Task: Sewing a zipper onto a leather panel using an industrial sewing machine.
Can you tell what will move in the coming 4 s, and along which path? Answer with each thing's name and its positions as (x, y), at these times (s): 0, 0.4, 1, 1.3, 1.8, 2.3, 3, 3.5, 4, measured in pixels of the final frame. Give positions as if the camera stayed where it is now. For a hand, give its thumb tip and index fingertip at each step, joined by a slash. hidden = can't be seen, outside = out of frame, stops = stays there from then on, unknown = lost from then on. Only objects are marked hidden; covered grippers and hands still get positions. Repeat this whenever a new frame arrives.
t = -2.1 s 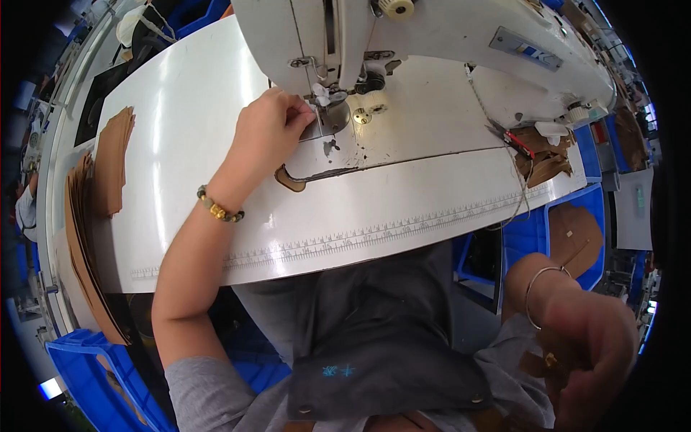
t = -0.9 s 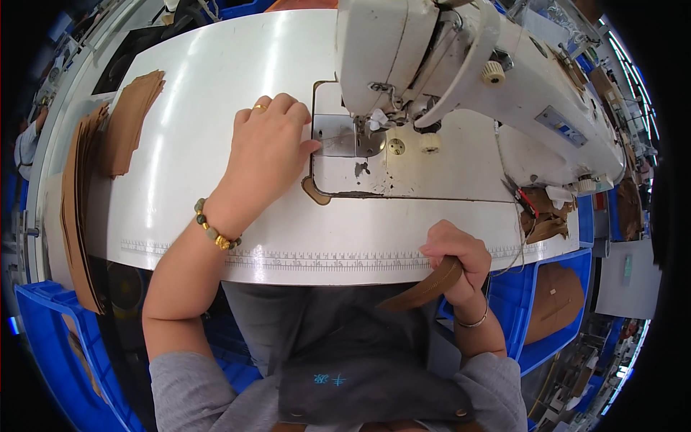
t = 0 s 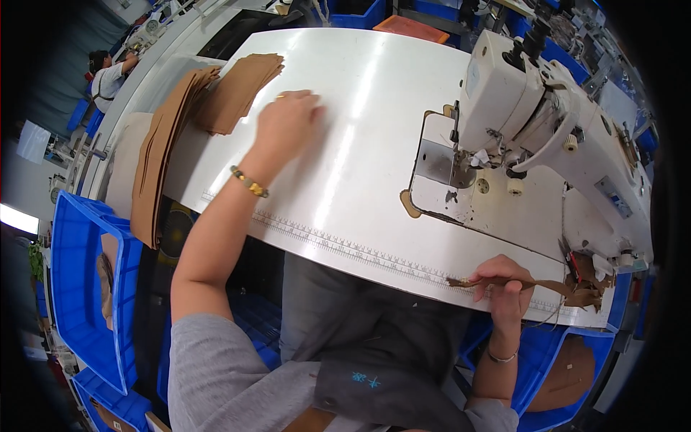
brown zipper with gold teeth: (516, 283) (502, 276) (502, 286) (463, 292) (456, 278) (468, 250) (471, 244) (468, 234) (471, 289)
small brown rectangular lining piece: (240, 91) (243, 84) (265, 82) (365, 202) (399, 233) (446, 251) (456, 249) (458, 240) (468, 235)
left hand: (316, 112)/(316, 103) (223, 117)/(222, 115) (244, 75)/(260, 78) (311, 215)/(335, 210) (347, 246)/(353, 224) (415, 216)/(417, 205) (424, 224)/(446, 191) (431, 208)/(451, 175) (398, 295)/(422, 285)
right hand: (520, 287)/(476, 274) (514, 284)/(484, 266) (496, 288)/(473, 265) (453, 280)/(452, 258) (460, 256)/(451, 235) (460, 227)/(453, 202) (462, 218)/(459, 195) (467, 205)/(461, 181) (447, 252)/(433, 233)

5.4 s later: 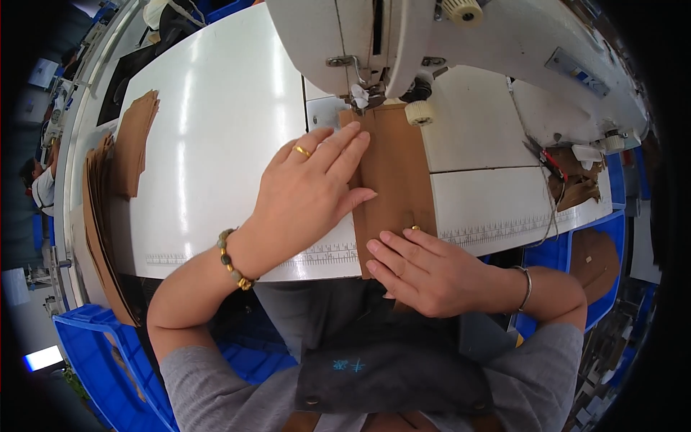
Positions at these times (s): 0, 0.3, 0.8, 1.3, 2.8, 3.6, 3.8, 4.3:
brown zipper with gold teeth: (406, 270) (419, 238) (382, 198) (379, 198) (377, 202) (380, 196) (380, 195) (374, 191)
small brown rectangular lining piece: (393, 192) (392, 188) (397, 189) (398, 193) (403, 203) (405, 199) (406, 198) (406, 182)
left hand: (357, 191)/(358, 143) (366, 206)/(356, 143) (362, 203)/(348, 137) (354, 205)/(353, 144) (362, 208)/(356, 147) (365, 196)/(358, 135) (364, 195)/(362, 136) (353, 226)/(378, 187)
right hand: (393, 291)/(378, 258) (406, 220)/(421, 204) (385, 178)/(372, 160) (379, 170)/(364, 143) (389, 201)/(375, 143) (389, 185)/(379, 137) (388, 185)/(379, 136) (397, 280)/(379, 264)

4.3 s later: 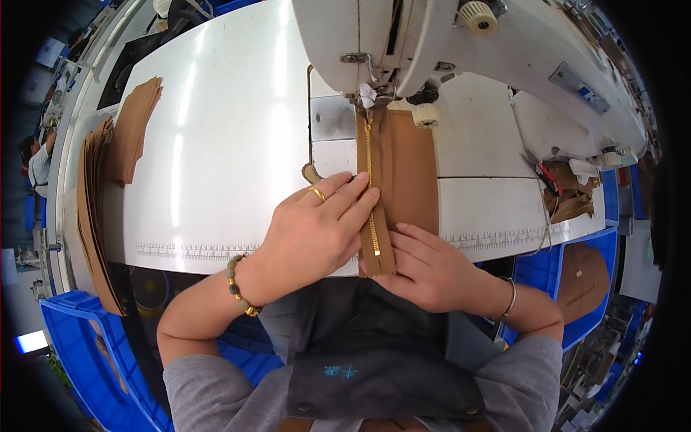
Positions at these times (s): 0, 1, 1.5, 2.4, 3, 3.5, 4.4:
brown zipper with gold teeth: (371, 192) (373, 190) (372, 194) (379, 189) (373, 191) (378, 214) (386, 257)
large brown leather panel with slot: (91, 214) (91, 214) (91, 214) (89, 207) (112, 223) (358, 243) (354, 244)
left hand: (349, 226)/(376, 189) (357, 250)/(379, 208) (356, 274)/(377, 224) (98, 241)/(92, 241) (128, 244)/(110, 182) (393, 306)/(424, 231) (351, 189)/(362, 133)
right hand: (389, 283)/(373, 266) (392, 307)/(385, 285) (372, 214)/(365, 148) (386, 227)/(373, 145) (377, 229)/(370, 146) (381, 189)/(368, 154) (377, 223)/(373, 158)

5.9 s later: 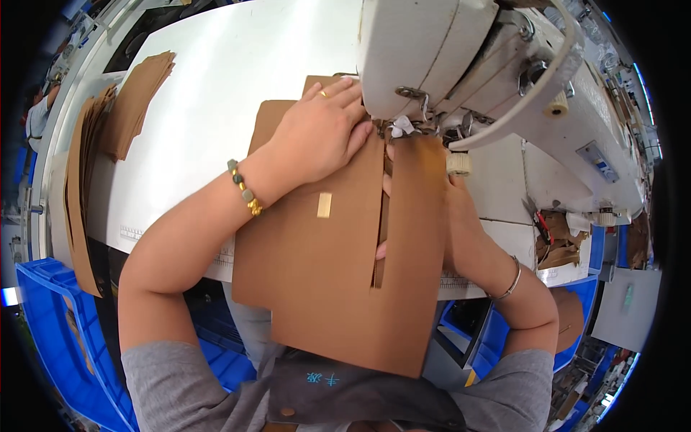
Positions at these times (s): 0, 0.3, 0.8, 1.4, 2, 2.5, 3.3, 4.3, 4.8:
brown zipper with gold teeth: (383, 221) (381, 215) (376, 215) (373, 212) (378, 214) (377, 215) (377, 216) (377, 217) (383, 215)
small brown rectangular lining piece: hidden hidden hidden (428, 285) (432, 283) (431, 284) (432, 251) (430, 273) (440, 227)
left hand: (366, 129)/(364, 107) (358, 132)/(357, 106) (358, 177)/(358, 127) (348, 194)/(366, 152) (354, 187)/(373, 145) (352, 187)/(375, 149) (364, 190)/(375, 152) (367, 195)/(377, 149) (372, 190)/(379, 147)
right hand: (383, 237)/(383, 180) (377, 251)/(384, 185) (392, 221)/(382, 178) (391, 221)/(377, 172) (393, 221)/(380, 173) (392, 222)/(379, 172) (425, 193)/(435, 173) (381, 223)/(389, 169) unknown

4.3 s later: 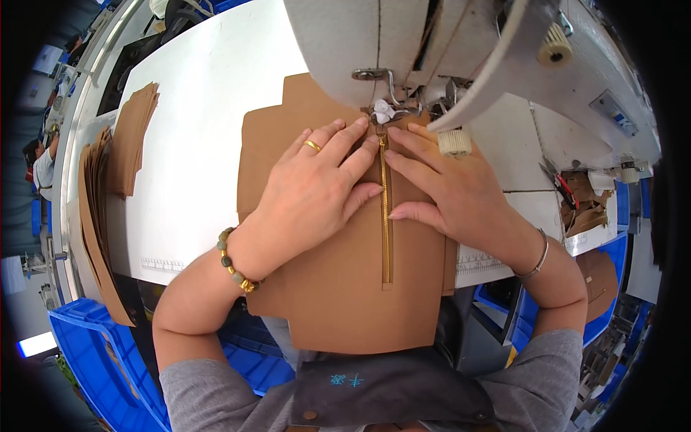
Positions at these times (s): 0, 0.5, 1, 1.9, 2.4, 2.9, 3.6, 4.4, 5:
small brown rectangular lining piece: (450, 259) (454, 209) (454, 204) (454, 218) (453, 221) (453, 221) (454, 237) (453, 253) (455, 251)
left hand: (372, 187)/(374, 137) (377, 181)/(375, 134) (377, 181)/(375, 135) (371, 184)/(372, 141) (370, 182)/(371, 139) (369, 186)/(370, 141) (371, 204)/(383, 169) (373, 208)/(374, 163) (374, 208)/(371, 146)

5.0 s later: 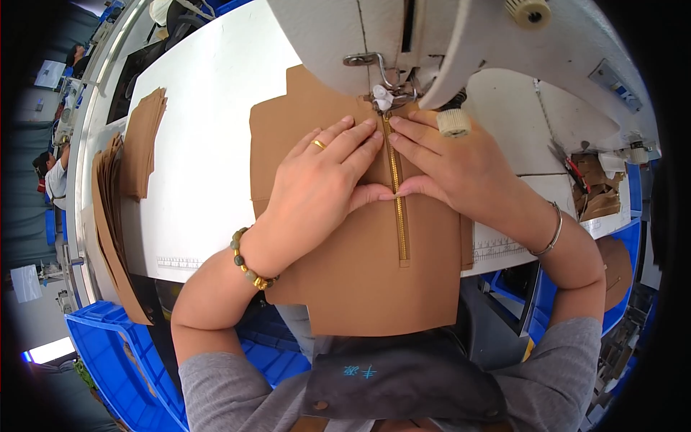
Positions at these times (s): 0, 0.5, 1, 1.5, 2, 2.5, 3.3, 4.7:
brown zipper with gold teeth: (397, 186) (397, 178) stops
small brown rectangular lining piece: (466, 238) (468, 231) (466, 222) (462, 173) (457, 201) (455, 208) (463, 182) (461, 175)
large brown leather panel with slot: (358, 202) (358, 195) (360, 193) (360, 187) (357, 181) (353, 176) (361, 190) (361, 190)
left hand: (384, 197)/(377, 135) (382, 184)/(373, 126) (381, 178)/(370, 120) (385, 309)/(400, 234) (353, 250)/(363, 219) (350, 255)/(364, 223) (367, 289)/(398, 254) (391, 287)/(396, 248)
right hand: (403, 193)/(397, 142) (401, 181)/(397, 132) (400, 171)/(411, 140) (462, 221)/(477, 207) (419, 269)/(413, 252) (417, 271)/(409, 256) (422, 290)/(407, 271) (418, 274)/(410, 247)

